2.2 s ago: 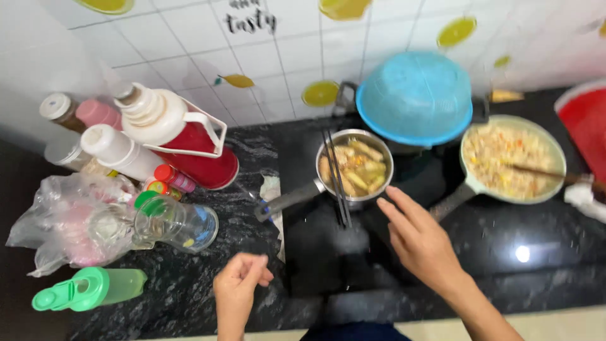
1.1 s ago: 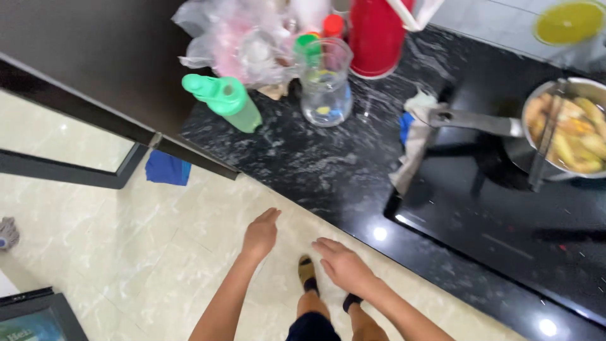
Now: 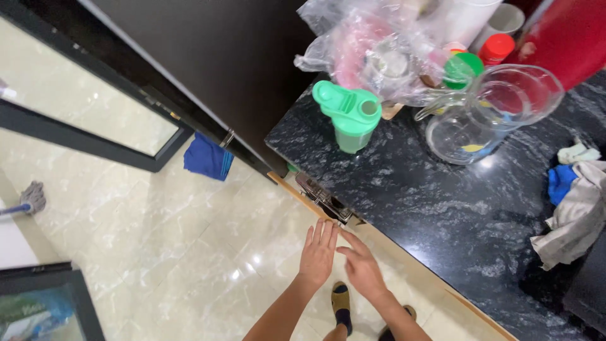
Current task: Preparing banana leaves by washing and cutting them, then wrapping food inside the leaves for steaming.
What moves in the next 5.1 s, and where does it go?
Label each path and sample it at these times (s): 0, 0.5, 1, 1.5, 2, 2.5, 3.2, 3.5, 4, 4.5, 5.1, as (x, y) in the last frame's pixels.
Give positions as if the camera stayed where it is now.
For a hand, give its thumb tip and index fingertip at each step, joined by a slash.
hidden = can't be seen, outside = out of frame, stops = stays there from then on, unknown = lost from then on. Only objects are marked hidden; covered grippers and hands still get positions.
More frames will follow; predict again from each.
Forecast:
wood-front utensil drawer with black holders: (311, 198) (296, 231) (289, 243) (300, 223) (319, 192) (326, 200) (328, 195) stops
wood-front wire spice drawer: (402, 258) (402, 258) (402, 258) (402, 258) (418, 263) (421, 264) (391, 282) (375, 284) (356, 289) (342, 288) (330, 288)
jar with yellow lid: hidden hidden hidden hidden hidden hidden hidden (417, 278) (417, 278) (395, 295) (362, 290)
left hand: (328, 251)/(334, 224) (290, 304)/(293, 275) (276, 327)/(279, 295) (301, 288)/(305, 258) (336, 235)/(346, 210) (349, 227)/(351, 207) (348, 274)/(340, 254) (334, 292)/(327, 270) (318, 312)/(312, 286) (307, 325)/(302, 298) (307, 324)/(301, 298)
right hand: (351, 262)/(342, 252) (398, 266)/(390, 258) (417, 286)/(422, 258) (413, 281)/(428, 259) (410, 286)/(421, 260) (410, 278)/(418, 263) (383, 326)/(385, 307) (374, 338)/(372, 323) (436, 331)/(434, 322) (425, 315)/(431, 301) (360, 329)/(369, 286)

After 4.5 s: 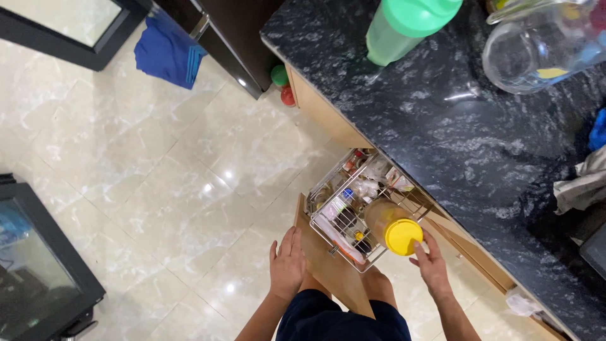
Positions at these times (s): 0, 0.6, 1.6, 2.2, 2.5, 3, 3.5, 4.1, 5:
wood-front wire spice drawer: (350, 225) (339, 225) (344, 228) (325, 220) (322, 219) (324, 224) (362, 223) (432, 235) (461, 247)
jar with yellow lid: (393, 227) (368, 226) (408, 204) (398, 216) (377, 231) (394, 216) (427, 202) hidden hidden
left hand: (303, 253)/(297, 229) (302, 253)/(297, 229) (304, 252)/(299, 228) (304, 252)/(300, 228) (305, 251)/(301, 228) (305, 248)/(302, 227) (322, 231)/(320, 210) (368, 202)/(367, 193) unknown
right hand: (415, 244)/(421, 230) (355, 257)/(371, 220) (410, 224)/(432, 195) (405, 243)/(413, 211) (388, 258)/(388, 225) (402, 241)/(409, 207) (397, 252)/(406, 229) (400, 259)/(399, 250) outside

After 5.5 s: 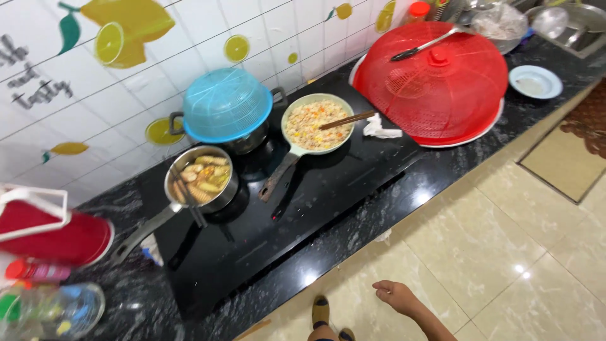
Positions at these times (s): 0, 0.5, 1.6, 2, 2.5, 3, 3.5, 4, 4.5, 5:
right hand: (378, 295)/(375, 288) (412, 262)/(408, 253) (582, 129)/(571, 126) outside outside outside outside outside outside outside

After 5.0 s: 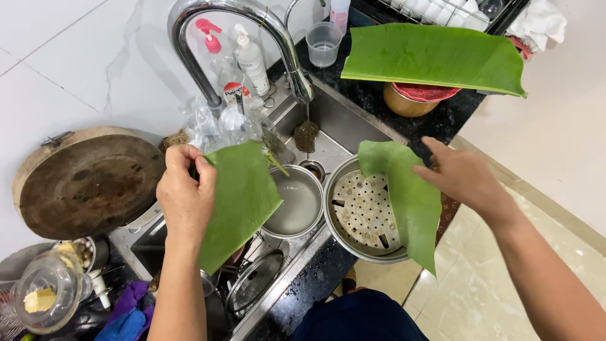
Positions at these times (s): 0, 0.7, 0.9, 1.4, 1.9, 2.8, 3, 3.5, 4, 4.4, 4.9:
cut banana leaf piece: (412, 197) (367, 193) (371, 199) (371, 195) (373, 203) (373, 207) (374, 206) (373, 208) (375, 200) (375, 198) (393, 176)
cut banana leaf piece: (235, 201) (225, 197) (228, 202) (229, 202) (234, 202) (237, 199) (235, 201) (230, 197) (234, 197) (225, 198) (281, 184)
left hand: (201, 159)/(194, 155) (191, 167)/(183, 164) (192, 168)/(186, 167) (194, 172)/(187, 170) (202, 177)/(196, 175) (199, 177)/(192, 174) (196, 178)/(189, 176) (193, 177)/(186, 175) (194, 178)/(188, 176) (190, 179)/(186, 178) (256, 192)/(257, 186)
right hand: (420, 167)/(426, 138) (409, 193)/(417, 173) (404, 205)/(423, 173) (353, 228)/(344, 199) (352, 215)/(348, 199) (374, 239)/(382, 237) (369, 241)/(372, 242) (387, 213)/(394, 214) (351, 239)/(339, 200) (368, 247)/(346, 202) (317, 210)/(305, 150)

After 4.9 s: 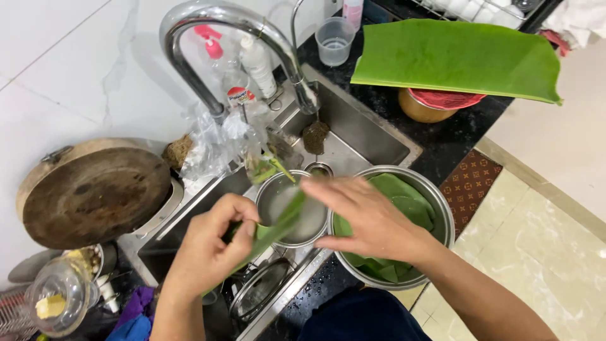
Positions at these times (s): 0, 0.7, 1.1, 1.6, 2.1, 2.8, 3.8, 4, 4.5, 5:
metal steamer pot: (391, 227) (391, 227) (391, 227) (391, 227) (389, 226) (391, 228) (325, 260) (248, 323) outside outside
cut banana leaf piece: (390, 225) (390, 225) (390, 225) (390, 225) (387, 203) (383, 216) (305, 278) outside outside outside
cut banana leaf piece: (273, 232) (380, 179) (467, 111) (467, 67) (448, 84) stops
left hand: (251, 226)/(253, 219) (270, 164)/(267, 155) (279, 211)/(278, 192) (344, 233)/(348, 220) (412, 285)/(381, 272) (374, 260)/(352, 238) (253, 319)/(246, 296) outside outside (179, 302)/(180, 291)
right hand: (317, 242)/(305, 180) (418, 157)/(412, 146) (495, 88)/(490, 80) (505, 45)/(503, 36) (390, 201)/(374, 191) (395, 217)/(382, 200) (368, 226)/(365, 218) (290, 279)/(286, 269) outside/(181, 332) (270, 242)/(266, 238)

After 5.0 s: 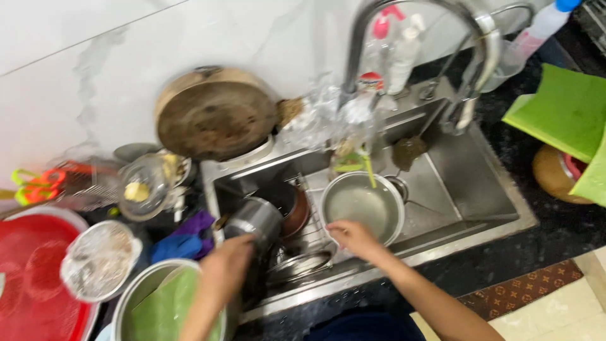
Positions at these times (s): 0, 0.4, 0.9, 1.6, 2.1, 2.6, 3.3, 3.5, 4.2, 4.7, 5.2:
left hand: (245, 249)/(247, 239) (381, 169)/(386, 158) (360, 150)/(362, 141) (368, 148)/(364, 147) (350, 156)/(353, 156) (372, 166)/(376, 151) (352, 173)/(357, 165) (351, 174)/(354, 171) (339, 153)/(335, 151) (353, 160)/(350, 161) (343, 178)/(345, 175)
right hand: (332, 233)/(328, 227) (399, 178)/(393, 175) (373, 148)/(379, 130) (382, 138)/(383, 138) (382, 137)/(384, 135) (385, 142)/(387, 141) (382, 134)/(382, 131) (371, 152)/(370, 149) (388, 147)/(384, 143) (386, 138)/(381, 134) (367, 169)/(368, 159)

